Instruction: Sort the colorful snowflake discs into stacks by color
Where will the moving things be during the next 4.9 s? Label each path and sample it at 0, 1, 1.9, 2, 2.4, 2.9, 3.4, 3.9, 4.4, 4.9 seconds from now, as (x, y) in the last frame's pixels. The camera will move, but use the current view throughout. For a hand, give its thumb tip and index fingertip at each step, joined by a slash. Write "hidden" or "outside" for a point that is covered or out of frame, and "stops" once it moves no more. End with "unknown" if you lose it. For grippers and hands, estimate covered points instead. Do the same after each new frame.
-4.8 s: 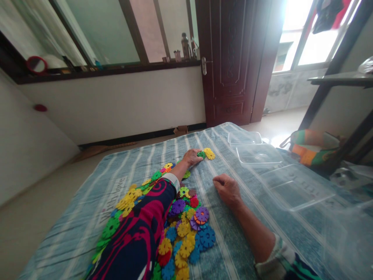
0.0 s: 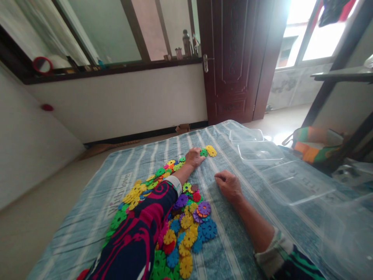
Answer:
green snowflake disc: outside outside outside outside outside outside outside outside (192, 219) (202, 156)
left hand: (203, 157)/(201, 154) (204, 156)/(202, 153) (204, 156)/(202, 154) (204, 156)/(202, 154) (198, 159)/(198, 159) (178, 226)/(180, 230) outside outside (190, 219)/(187, 220) (199, 155)/(202, 154)

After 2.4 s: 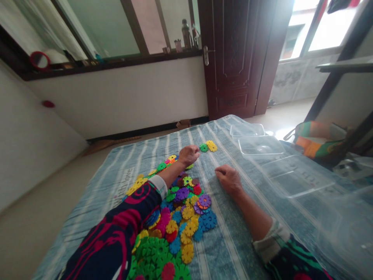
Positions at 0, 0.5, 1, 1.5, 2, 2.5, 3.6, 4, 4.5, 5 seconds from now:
green snowflake disc: (181, 274) (181, 274) (181, 274) outside (192, 210) (202, 150) (205, 147) stops
left hand: (198, 154)/(199, 153) (179, 216)/(181, 220) outside outside (190, 209)/(188, 211) (200, 149)/(202, 149) (205, 151)/(203, 149) stops

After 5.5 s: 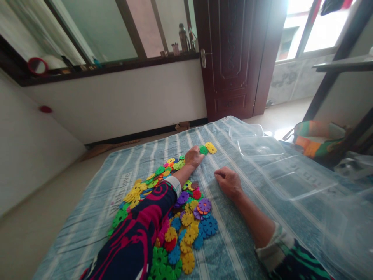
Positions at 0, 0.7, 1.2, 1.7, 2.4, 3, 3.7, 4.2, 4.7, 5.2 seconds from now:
green snowflake disc: hidden hidden (159, 264) (164, 268) (188, 186) (203, 153) stops
left hand: (203, 155)/(200, 152) (201, 155)/(200, 153) (176, 196)/(174, 201) (157, 279)/(162, 266) (186, 182)/(185, 184) (203, 149)/(201, 149) (205, 157)/(201, 154) (204, 155)/(202, 153) (192, 172)/(192, 172) (156, 260)/(151, 258)

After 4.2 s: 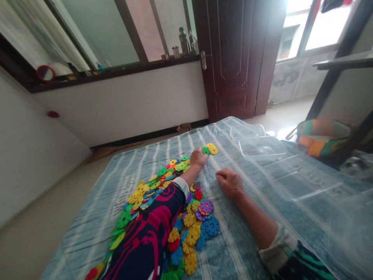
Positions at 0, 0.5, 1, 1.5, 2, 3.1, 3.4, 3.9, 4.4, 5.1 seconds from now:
green snowflake disc: hidden (157, 262) (157, 262) (158, 261) (152, 261) (205, 152) (205, 151) (206, 151) (207, 150) (206, 153)
left hand: (205, 156)/(203, 154) (193, 173)/(193, 173) (159, 260)/(154, 259) (155, 262)/(151, 257) (162, 245)/(156, 244) (205, 150)/(204, 151) (205, 156)/(203, 154) (207, 156)/(205, 155) (208, 156)/(206, 154) (191, 159)/(191, 161)

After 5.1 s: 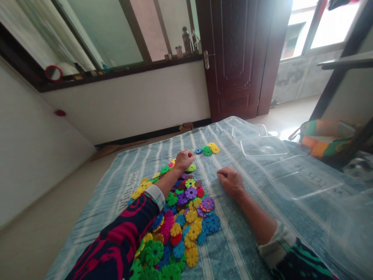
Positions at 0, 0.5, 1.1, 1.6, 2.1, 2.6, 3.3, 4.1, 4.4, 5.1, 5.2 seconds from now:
blue snowflake disc: (212, 223) (212, 223) (212, 223) (212, 223) (212, 223) (212, 223) (218, 225) (203, 233) (196, 237) (190, 227) (189, 221)
left hand: (193, 158)/(193, 159) (178, 184)/(177, 187) (171, 203)/(171, 207) (157, 217)/(160, 218) (165, 227)/(168, 223) (214, 237)/(210, 235) (217, 234)/(217, 227) (201, 232)/(198, 234) (196, 238)/(192, 234) (189, 225)/(190, 224) (187, 218)/(185, 220)

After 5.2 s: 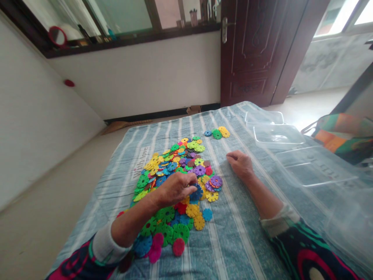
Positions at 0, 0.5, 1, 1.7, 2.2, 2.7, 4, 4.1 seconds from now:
blue snowflake disc: (196, 192) (200, 150) (206, 135) stops
left hand: (194, 189)/(193, 191) (199, 149)/(198, 152) (207, 131)/(205, 133) (206, 132)/(208, 131) (206, 132)/(208, 131) (207, 137)/(206, 132) stops

